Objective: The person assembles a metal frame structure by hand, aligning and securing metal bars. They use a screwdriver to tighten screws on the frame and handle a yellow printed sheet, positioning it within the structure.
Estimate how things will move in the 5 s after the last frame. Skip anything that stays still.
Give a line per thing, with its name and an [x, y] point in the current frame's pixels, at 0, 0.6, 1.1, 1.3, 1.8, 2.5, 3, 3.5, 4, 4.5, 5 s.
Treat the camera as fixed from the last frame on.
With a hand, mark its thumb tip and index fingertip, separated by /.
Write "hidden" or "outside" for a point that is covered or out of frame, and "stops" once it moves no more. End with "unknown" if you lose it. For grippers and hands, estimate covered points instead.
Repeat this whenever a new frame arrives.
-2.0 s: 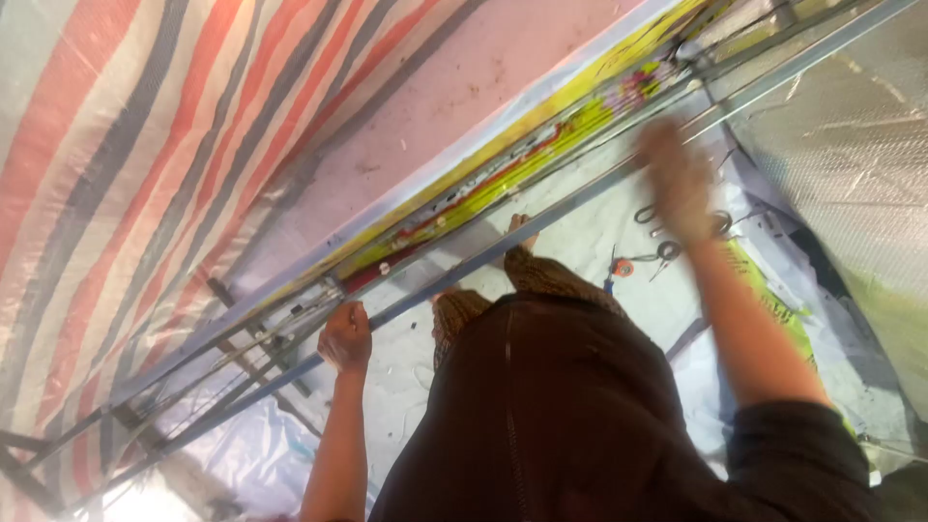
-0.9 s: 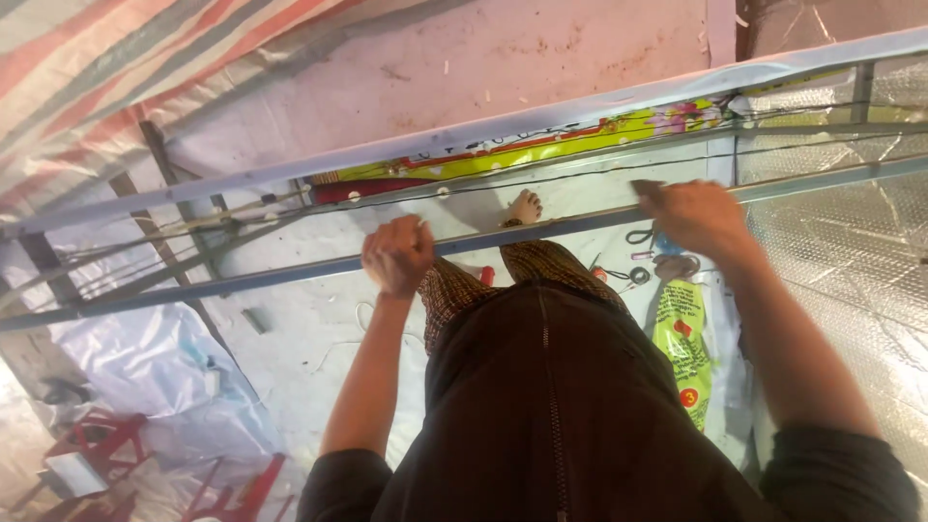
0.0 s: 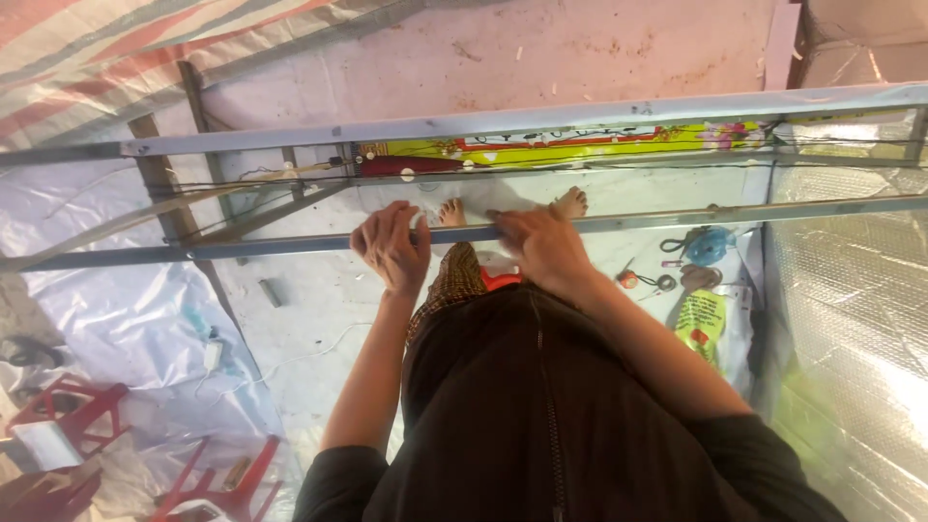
dark brown sandpaper piece: [497, 218] [634, 200] [635, 190] [669, 177] [578, 200] [389, 235] [236, 243] [337, 243] [252, 251] [471, 235] [440, 233]
left hand: [426, 217]/[418, 213] [422, 225]/[425, 223] [417, 223]/[425, 222] [419, 225]/[425, 223] [423, 226]/[425, 220] [384, 245]/[395, 224] [237, 239]/[230, 247] [330, 243]/[331, 235] [249, 247]/[245, 247] [465, 228]/[457, 227] [451, 255]/[430, 209]
right hand: [499, 243]/[498, 221] [629, 203]/[667, 250] [640, 181]/[672, 214] [668, 174]/[699, 227] [584, 218]/[610, 246] [640, 211]/[642, 195] [635, 205]/[628, 209] [632, 202]/[626, 208] [634, 203]/[624, 207] [636, 198]/[619, 197] [435, 247]/[437, 206]

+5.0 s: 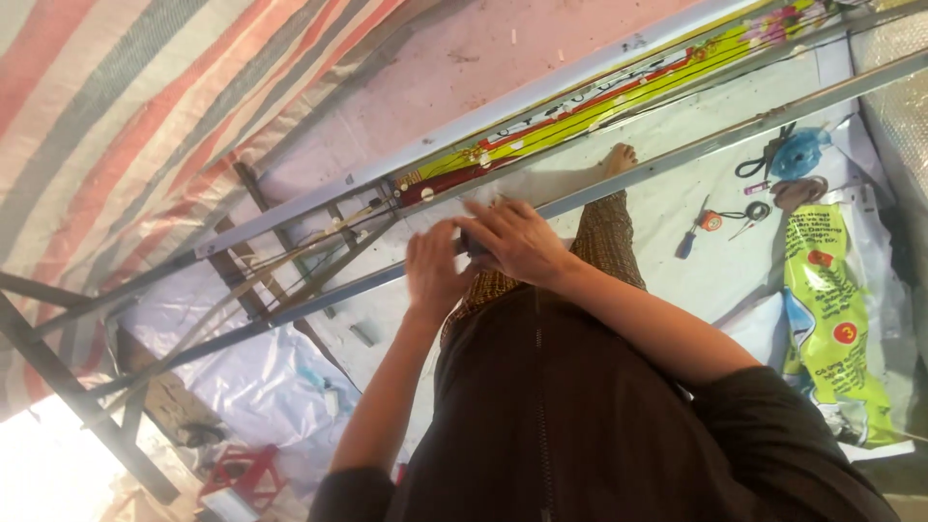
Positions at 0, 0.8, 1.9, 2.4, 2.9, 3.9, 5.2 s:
dark brown sandpaper piece: [470, 242] [711, 123] outside outside outside outside outside
left hand: [489, 258]/[456, 222] [517, 238]/[491, 224] [731, 150]/[730, 125] [739, 154]/[730, 124] [896, 54]/[875, 52] outside/[909, 44] outside/[914, 46]
right hand: [467, 257]/[454, 219] [732, 155]/[713, 150] outside outside outside outside outside

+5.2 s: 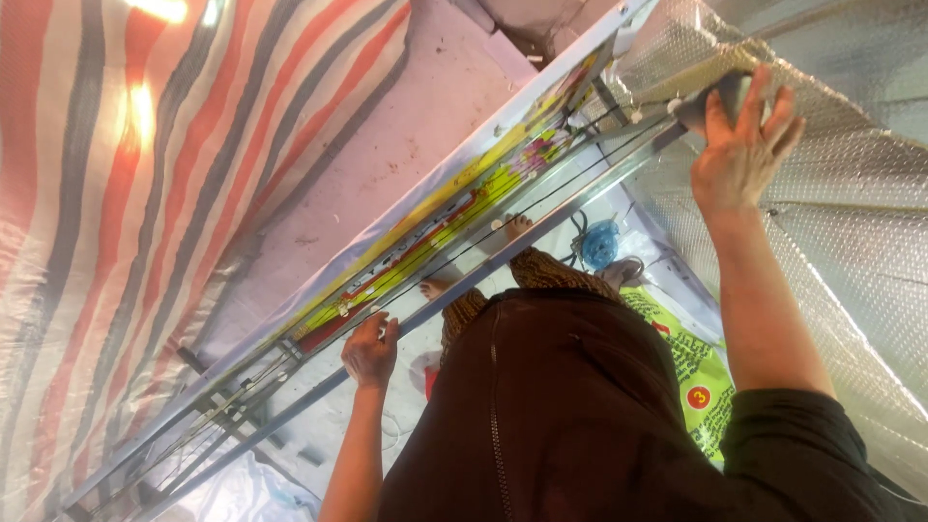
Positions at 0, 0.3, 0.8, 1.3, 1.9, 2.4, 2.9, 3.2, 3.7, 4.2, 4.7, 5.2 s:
dark brown sandpaper piece: [721, 99] [701, 132] [772, 100] [702, 104] [728, 86] [721, 94] [701, 109] [730, 89] [722, 95] [767, 107] [730, 92] [724, 94]
right hand: [714, 127]/[710, 87] [701, 166]/[702, 146] [781, 100]/[793, 88] [698, 111]/[713, 101] [722, 93]/[733, 68] [713, 78]/[707, 91] [700, 93]/[705, 105] [728, 64]/[738, 92] [721, 73]/[717, 93] [747, 107]/[753, 92] [723, 89]/[733, 104] [710, 78]/[737, 115]

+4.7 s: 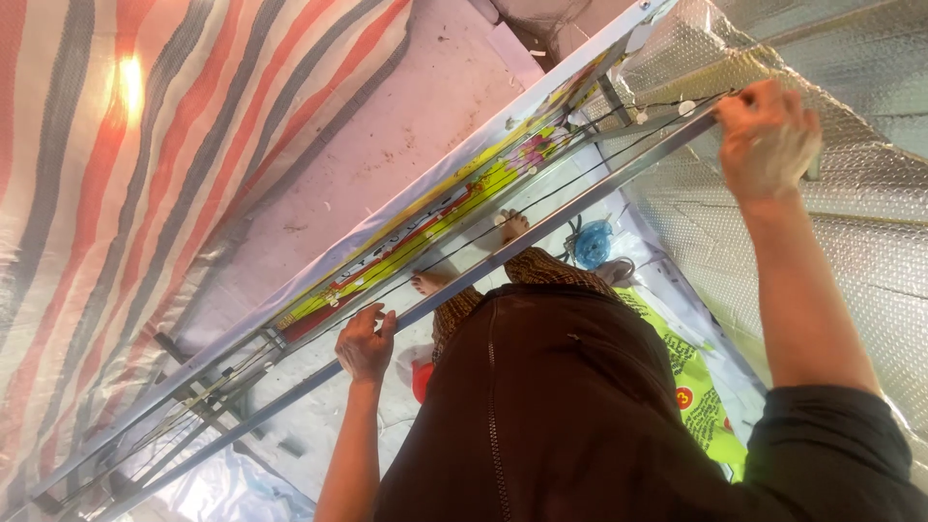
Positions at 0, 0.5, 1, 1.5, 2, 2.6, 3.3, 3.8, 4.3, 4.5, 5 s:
dark brown sandpaper piece: [740, 99] [734, 100] [741, 99] [745, 107] [733, 101] [740, 103] [750, 95] [730, 104] [745, 108] [749, 100] [845, 138]
right hand: [734, 96]/[742, 111] [722, 84]/[745, 123] [741, 93]/[770, 152] [738, 97]/[746, 101] [743, 101]/[754, 130] [738, 89]/[741, 91] [745, 86]/[751, 88] [736, 82]/[744, 115] [726, 104]/[741, 101] [731, 97]/[747, 91] [735, 85]/[746, 88]

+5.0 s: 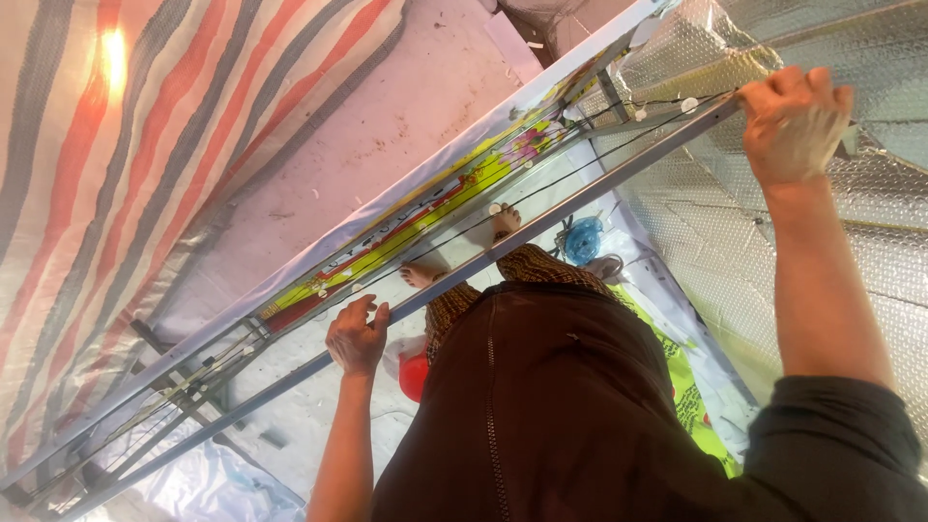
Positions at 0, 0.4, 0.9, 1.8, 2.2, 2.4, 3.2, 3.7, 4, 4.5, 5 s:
dark brown sandpaper piece: [845, 142] [856, 132] [866, 121] [866, 119] [865, 127] [841, 144] [829, 159] [829, 162] [823, 165] [753, 107] [645, 173]
left hand: [386, 306]/[375, 302] [384, 308]/[374, 304] [384, 307]/[374, 303] [384, 308]/[374, 304] [384, 308]/[374, 303] [385, 308]/[374, 303] [386, 307]/[374, 303] [386, 308]/[374, 303] [385, 306]/[374, 302] [334, 319]/[315, 309] [313, 327]/[313, 327]
right hand: [740, 85]/[751, 89] [775, 72]/[761, 84] [758, 68]/[772, 95] [740, 84]/[751, 96] [736, 91]/[747, 85] [732, 93]/[753, 97] [742, 93]/[756, 94] [741, 97]/[754, 96] [732, 88]/[755, 97] [755, 110]/[753, 91] [642, 181]/[629, 185]

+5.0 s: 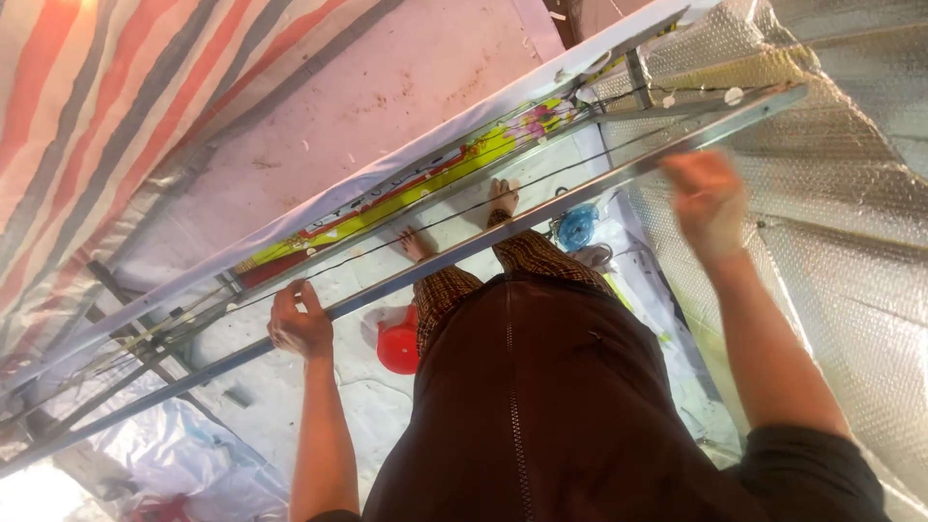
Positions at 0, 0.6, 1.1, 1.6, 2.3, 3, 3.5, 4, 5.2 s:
dark brown sandpaper piece: [679, 157] [648, 181] [520, 225] [524, 213] [533, 211] [549, 208] [396, 280] [429, 267] [498, 234]
left hand: [304, 285]/[303, 285] [315, 295]/[308, 291] [306, 296]/[303, 292] [301, 299]/[308, 292] [304, 301]/[308, 294] [304, 306]/[308, 298] [289, 313]/[284, 308] stops
right hand: [673, 166]/[660, 168] [651, 177]/[647, 171] [527, 217]/[525, 221] [521, 215]/[525, 225] [533, 215]/[544, 233] [546, 209]/[558, 225] [384, 287]/[407, 296] [413, 269]/[434, 273] [488, 229]/[495, 247]

